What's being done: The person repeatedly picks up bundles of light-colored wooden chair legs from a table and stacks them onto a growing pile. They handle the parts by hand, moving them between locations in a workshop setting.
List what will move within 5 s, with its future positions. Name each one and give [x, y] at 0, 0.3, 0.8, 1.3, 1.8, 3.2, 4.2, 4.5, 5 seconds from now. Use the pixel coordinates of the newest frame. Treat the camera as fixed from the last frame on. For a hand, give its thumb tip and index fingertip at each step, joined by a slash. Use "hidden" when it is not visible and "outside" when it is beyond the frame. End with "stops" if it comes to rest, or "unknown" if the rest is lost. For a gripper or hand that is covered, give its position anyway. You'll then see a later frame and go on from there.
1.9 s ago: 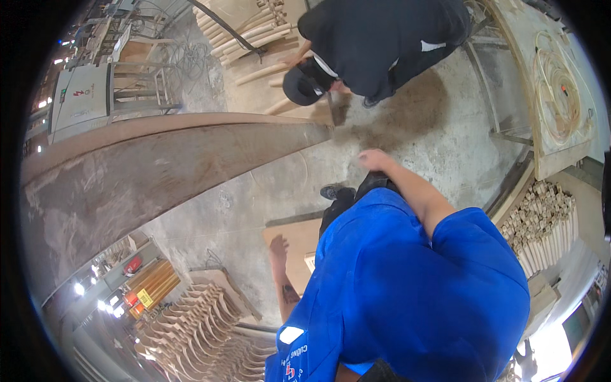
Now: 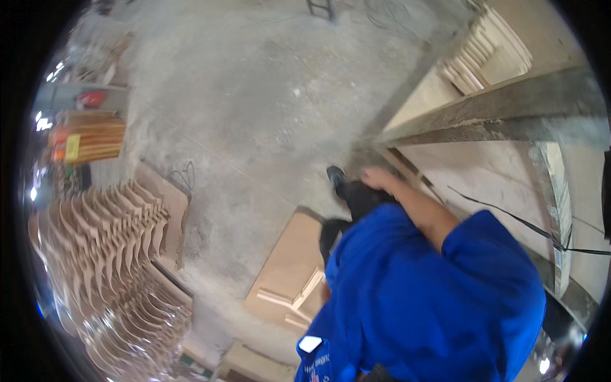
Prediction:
translucent yellowish air hose: [317, 66] [317, 66] [317, 66] [317, 66] [317, 66] [352, 72] [346, 75] [356, 83] [363, 96]
left hand: [333, 256]/[332, 254] [227, 151]/[233, 152] [297, 25]/[293, 29] [399, 12]/[392, 14] [438, 33]/[436, 36] [374, 79]/[378, 83] [421, 98]/[423, 99] [427, 98]/[427, 98] [426, 96]/[425, 95]
right hand: [364, 174]/[364, 171] [325, 105]/[323, 104] [356, 125]/[355, 129] [386, 64]/[388, 70] [336, 31]/[332, 38] [334, 69]/[329, 72] [334, 76]/[331, 80] [338, 82]/[334, 87] [339, 91]/[337, 95]

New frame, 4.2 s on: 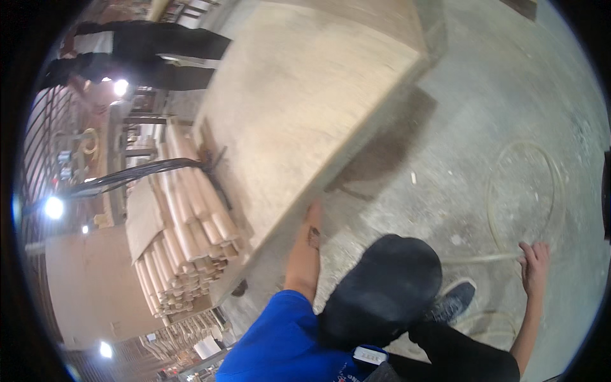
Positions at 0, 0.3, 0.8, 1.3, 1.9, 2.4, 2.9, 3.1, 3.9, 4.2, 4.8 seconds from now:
translucent yellowish air hose: [492, 257] [483, 230] [471, 191] [455, 269] hidden hidden hidden hidden hidden hidden hidden
left hand: [327, 200]/[326, 200] [310, 197]/[314, 198] [311, 199]/[317, 205] [339, 233]/[345, 226] [105, 370]/[144, 360] unknown
right hand: [518, 256]/[525, 245] [527, 234]/[534, 222] [522, 209]/[527, 197] [508, 238]/[507, 227] unknown

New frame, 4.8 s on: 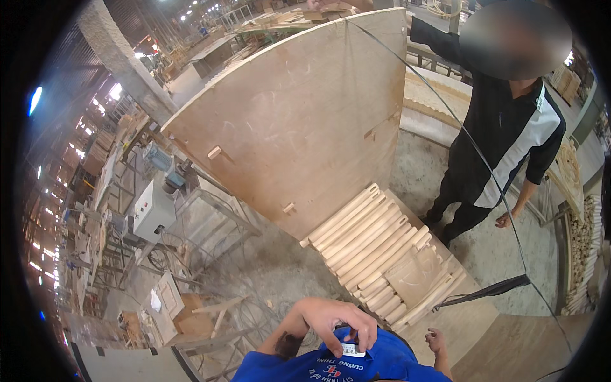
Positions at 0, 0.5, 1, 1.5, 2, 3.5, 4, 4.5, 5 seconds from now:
left hand: [339, 357]/[358, 351] [341, 360]/[362, 353] [344, 366]/[364, 359] [353, 376]/[374, 369] outside [132, 309]/[144, 310] [168, 290]/[177, 295] [201, 250]/[219, 250] [176, 174]/[184, 166]
right hand: [426, 335]/[427, 327] [425, 339]/[426, 331] [426, 343]/[428, 335] [428, 347]/[429, 340] [420, 351]/[423, 345] [345, 324]/[349, 317] [358, 337]/[365, 332] [320, 279]/[322, 277] [252, 193]/[255, 192]

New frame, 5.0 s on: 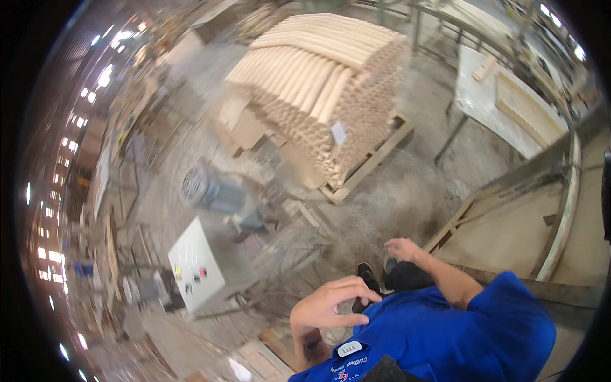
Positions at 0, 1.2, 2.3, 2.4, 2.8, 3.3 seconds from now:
left hand: [367, 323]/[378, 301] [406, 42]/[406, 44] [399, 3]/[396, 3] outside [383, 26]/[380, 30] [332, 16]/[332, 20]
right hand: [389, 252]/[386, 246] [440, 108]/[438, 109] [440, 50]/[437, 52] [438, 44]/[435, 47] [434, 42]/[433, 45] [376, 19]/[377, 21]

